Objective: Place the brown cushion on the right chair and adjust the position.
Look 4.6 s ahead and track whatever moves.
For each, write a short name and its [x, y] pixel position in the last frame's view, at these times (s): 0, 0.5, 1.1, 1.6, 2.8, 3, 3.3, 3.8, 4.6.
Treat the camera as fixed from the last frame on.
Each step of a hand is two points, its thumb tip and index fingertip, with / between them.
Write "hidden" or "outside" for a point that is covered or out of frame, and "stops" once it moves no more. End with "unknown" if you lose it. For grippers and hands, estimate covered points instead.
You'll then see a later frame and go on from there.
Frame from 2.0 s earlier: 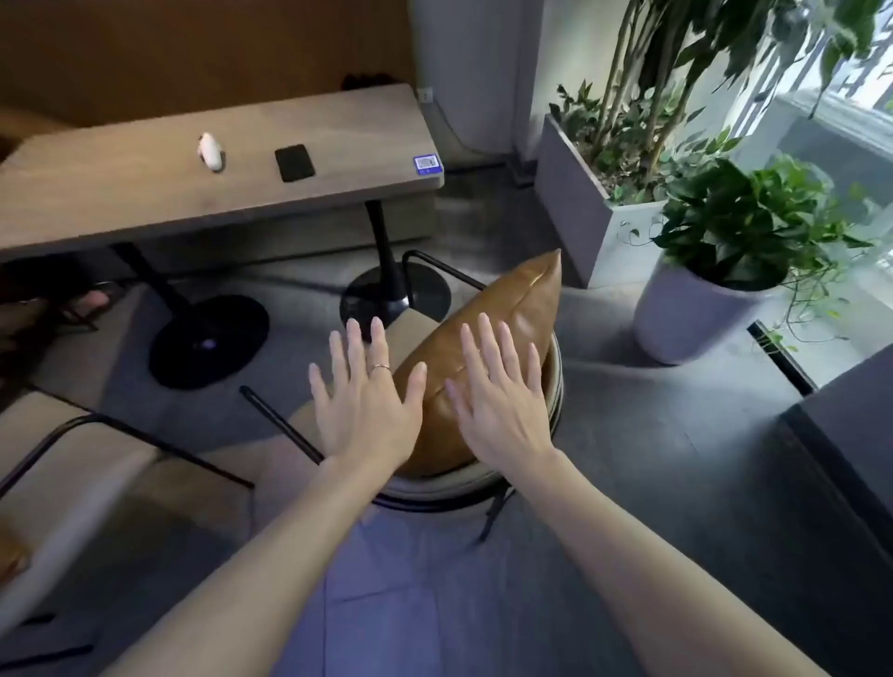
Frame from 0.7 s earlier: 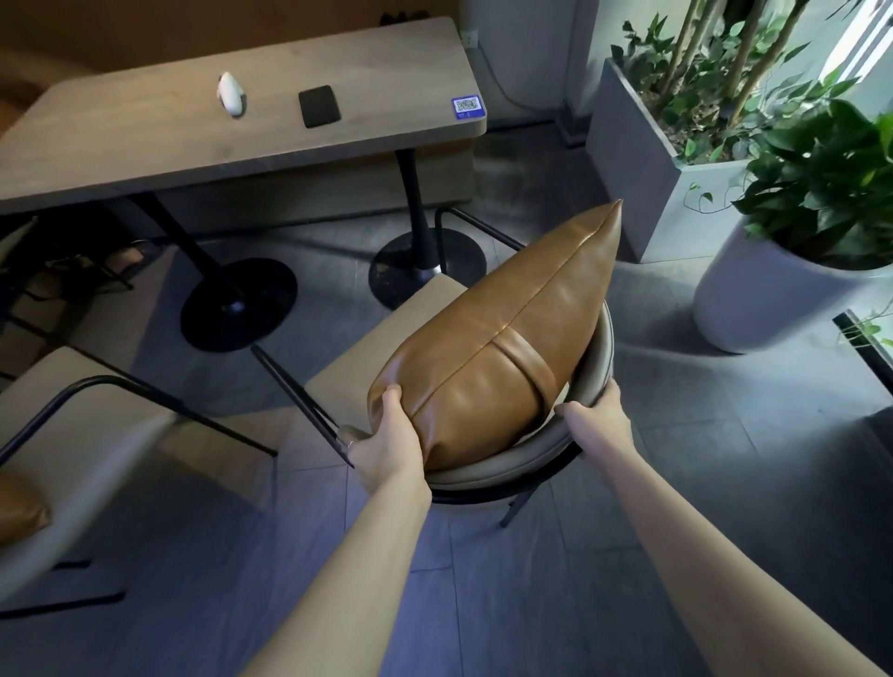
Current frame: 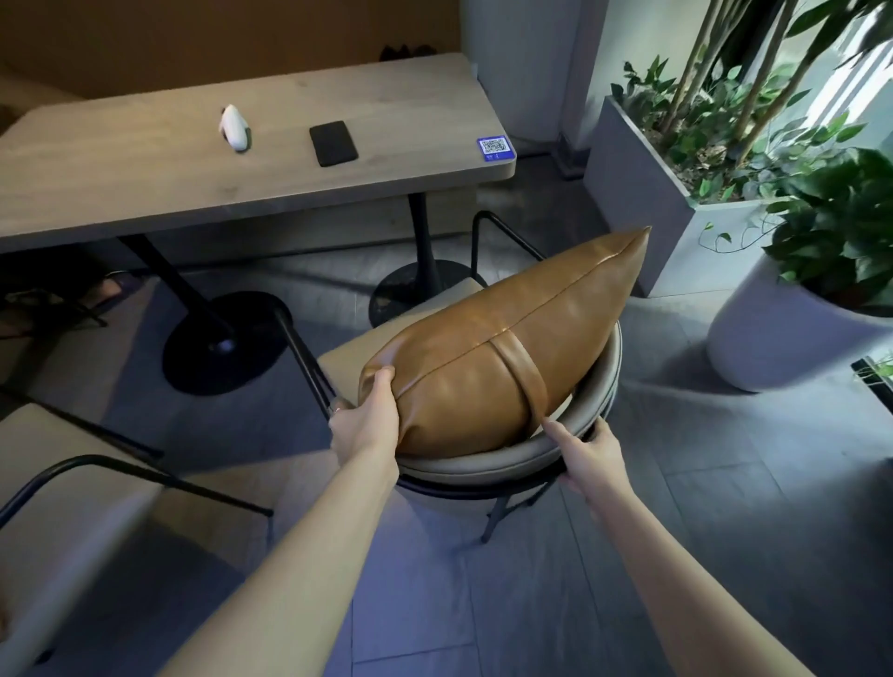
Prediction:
brown leather cushion: [500, 356] [449, 314] [425, 281] [418, 268] [392, 288] [388, 295] [386, 293] [382, 290] [436, 266]
beige chair with black frame: [502, 461] [433, 404] [412, 365] [437, 361] [390, 380] [383, 391] [380, 389] [375, 389] [435, 370]
left hand: [383, 365]/[349, 399] [339, 287]/[319, 322] [326, 241]/[305, 272] [432, 317]/[432, 240] [483, 330]/[515, 259] [479, 341]/[513, 269] [485, 340]/[508, 264] [494, 343]/[506, 259] [442, 259]/[441, 234]
right hand: [540, 417]/[571, 417] [454, 367]/[514, 372] [422, 337]/[483, 349] [434, 334]/[478, 352] [514, 297]/[528, 287] [506, 313]/[523, 300] [501, 309]/[518, 296] [500, 305]/[516, 293] [497, 300]/[490, 291]

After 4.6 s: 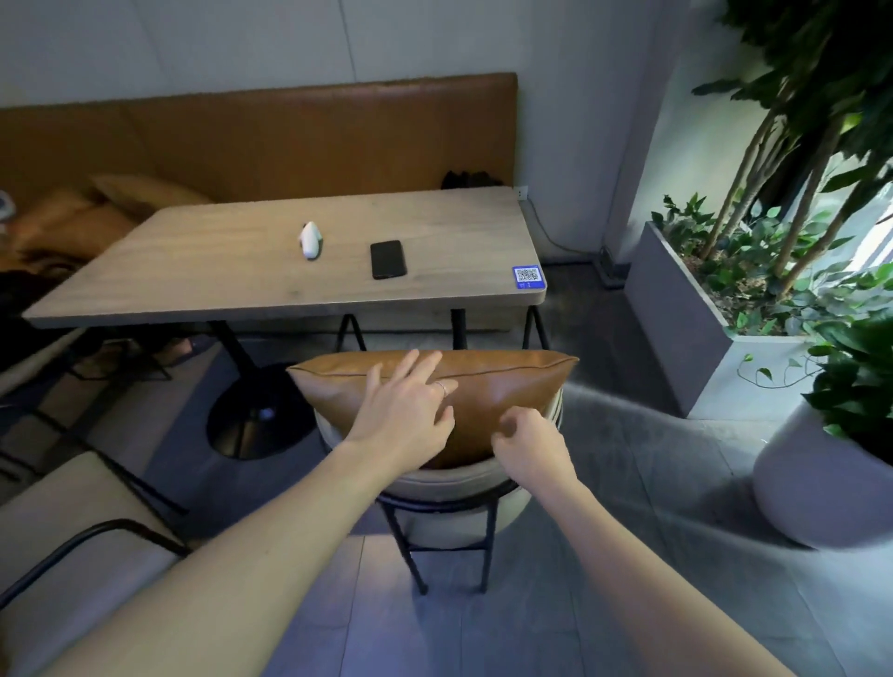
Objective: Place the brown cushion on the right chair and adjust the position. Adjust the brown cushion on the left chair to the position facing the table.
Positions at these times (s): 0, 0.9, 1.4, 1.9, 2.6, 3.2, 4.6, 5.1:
brown leather cushion: [453, 391] [421, 389] stops
beige chair with black frame: [446, 482] [355, 442] stops
brown leather cushion: hidden outside outside outside outside outside [64, 474] [57, 469]
beige chair with black frame: [77, 551] [77, 551] [77, 551] [77, 551] outside outside outside outside

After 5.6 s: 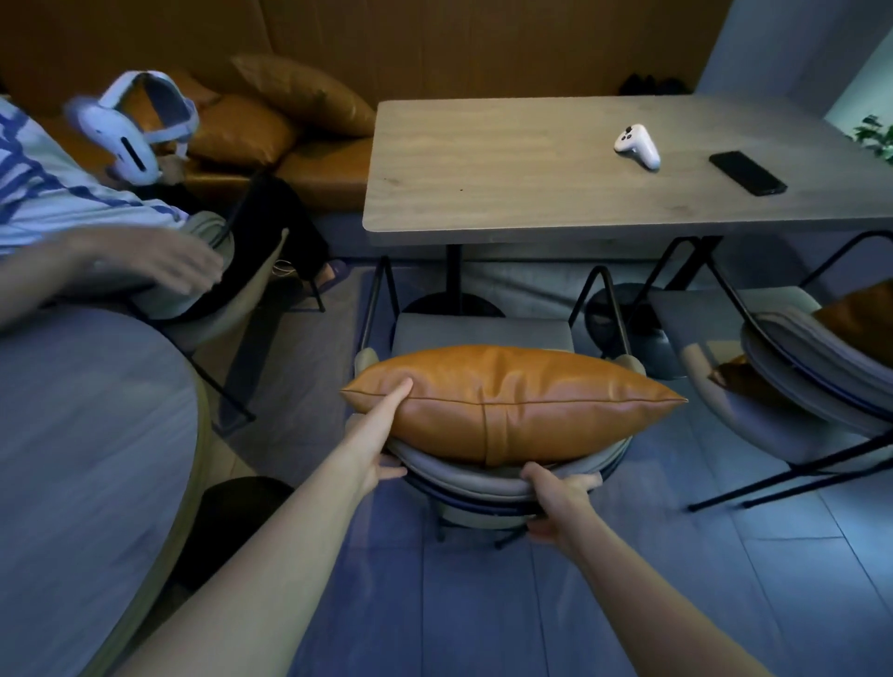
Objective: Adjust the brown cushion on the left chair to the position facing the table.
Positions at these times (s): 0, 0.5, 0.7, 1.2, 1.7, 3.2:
brown leather cushion: [509, 403] [544, 388] [542, 387] [538, 396] [518, 374] [512, 365]
beige chair with black frame: [488, 479] [516, 466] [515, 466] [518, 469] [510, 448] [505, 436]
left hand: [414, 377]/[387, 404] [453, 376]/[424, 399] [449, 376]/[419, 401] [437, 396]/[417, 415] [417, 366]/[401, 389] [416, 417]/[394, 427]
right hand: [520, 473]/[593, 473] [559, 458]/[618, 458] [540, 483]/[550, 470] [478, 478]/[477, 466] [455, 449]/[456, 439] [450, 433]/[456, 425]

